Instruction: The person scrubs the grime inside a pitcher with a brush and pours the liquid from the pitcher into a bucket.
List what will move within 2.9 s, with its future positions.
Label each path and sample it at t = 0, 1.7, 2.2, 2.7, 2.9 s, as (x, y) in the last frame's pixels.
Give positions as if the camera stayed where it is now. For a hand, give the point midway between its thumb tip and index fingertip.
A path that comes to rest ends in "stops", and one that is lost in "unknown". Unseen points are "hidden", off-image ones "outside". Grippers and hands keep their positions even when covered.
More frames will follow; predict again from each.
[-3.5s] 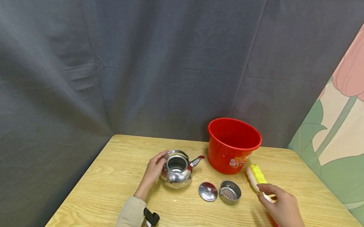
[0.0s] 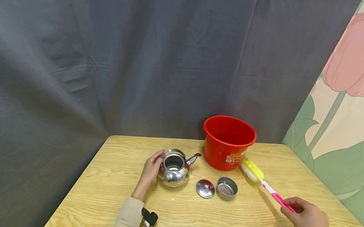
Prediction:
yellow sponge brush with pink and white handle: (265, 185) hidden hidden (264, 175) hidden

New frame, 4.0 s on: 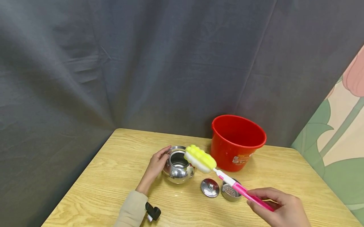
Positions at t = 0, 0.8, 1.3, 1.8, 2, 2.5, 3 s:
yellow sponge brush with pink and white handle: (221, 175) (209, 170) (205, 167) (202, 163) (200, 160) (197, 158) hidden
right hand: (251, 198) (238, 187) (232, 179) (228, 168) (223, 163) (218, 158) unknown

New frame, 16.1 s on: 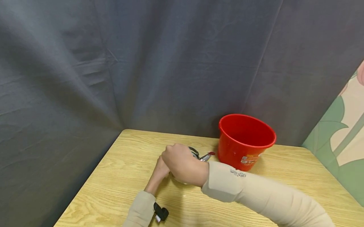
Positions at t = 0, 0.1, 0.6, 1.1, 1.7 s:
yellow sponge brush with pink and white handle: hidden hidden (188, 163) (198, 162) (199, 161)

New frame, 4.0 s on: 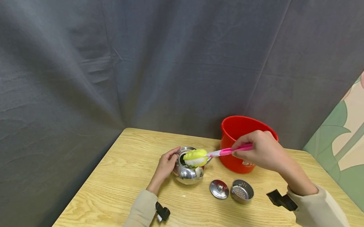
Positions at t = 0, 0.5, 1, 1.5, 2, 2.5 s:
yellow sponge brush with pink and white handle: hidden (217, 157) (220, 158) (220, 158) (226, 160) (229, 170)

